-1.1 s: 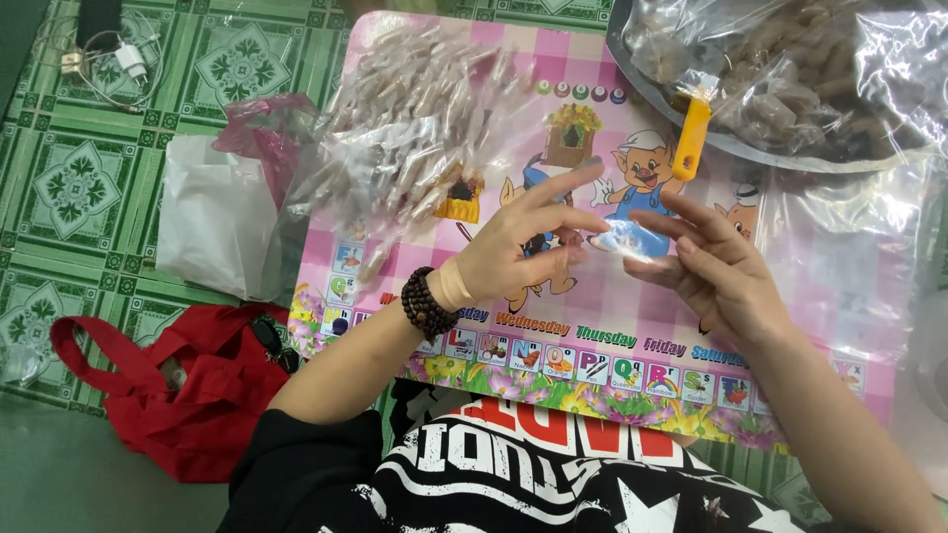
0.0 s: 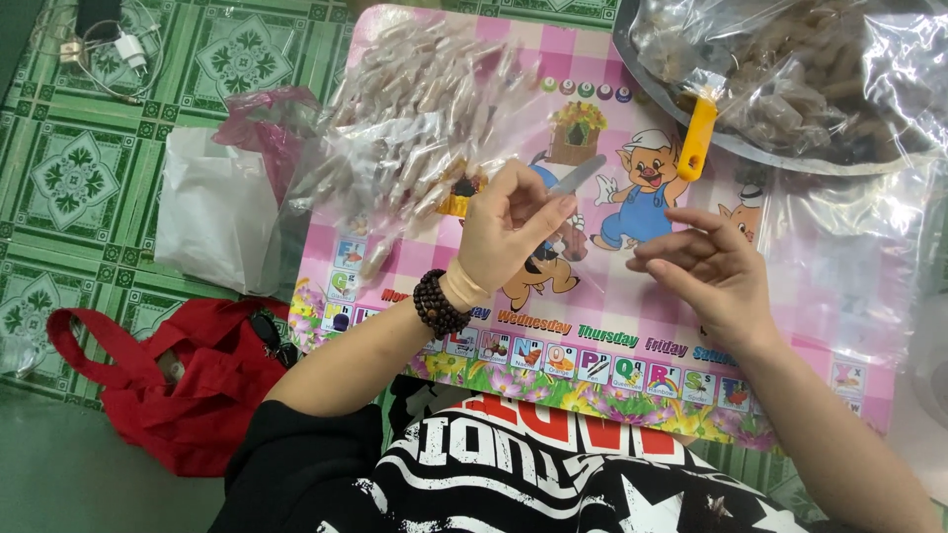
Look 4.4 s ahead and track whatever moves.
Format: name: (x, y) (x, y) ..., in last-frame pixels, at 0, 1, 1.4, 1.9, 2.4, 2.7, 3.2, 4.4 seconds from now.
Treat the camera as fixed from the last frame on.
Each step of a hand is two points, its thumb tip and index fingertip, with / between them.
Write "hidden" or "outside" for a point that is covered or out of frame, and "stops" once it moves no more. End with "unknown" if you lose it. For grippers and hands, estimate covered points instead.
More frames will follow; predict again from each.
small clear plastic wrapper sheet: (601, 237) (593, 260) (592, 263) (595, 281) (607, 257) (606, 251) (605, 250) (614, 255)
left hand: (570, 204)/(546, 205) (576, 218)/(562, 182) (578, 216)/(569, 179) (591, 240)/(585, 202) (586, 227)/(590, 186) (582, 224)/(601, 188) (584, 229)/(598, 175) (585, 235)/(603, 170)
right hand: (654, 269)/(665, 217) (645, 278)/(622, 248) (634, 280)/(619, 248) (635, 284)/(616, 256) (652, 269)/(657, 218) (652, 270)/(660, 214) (649, 290)/(666, 202) (652, 291)/(676, 198)

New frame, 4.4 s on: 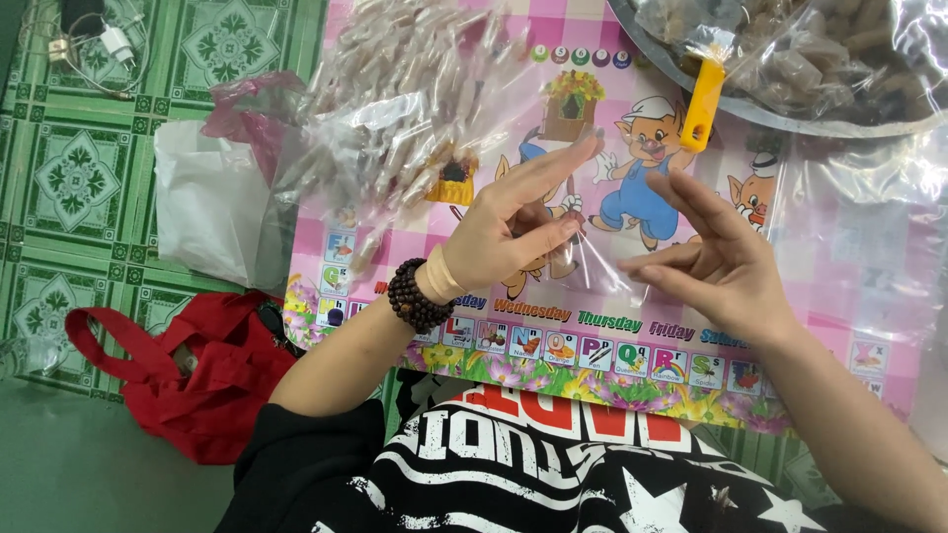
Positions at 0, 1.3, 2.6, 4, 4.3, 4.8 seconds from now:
right hand: (652, 278)/(677, 175) (648, 279)/(660, 190) (650, 278)/(677, 173) (653, 272)/(663, 186) stops

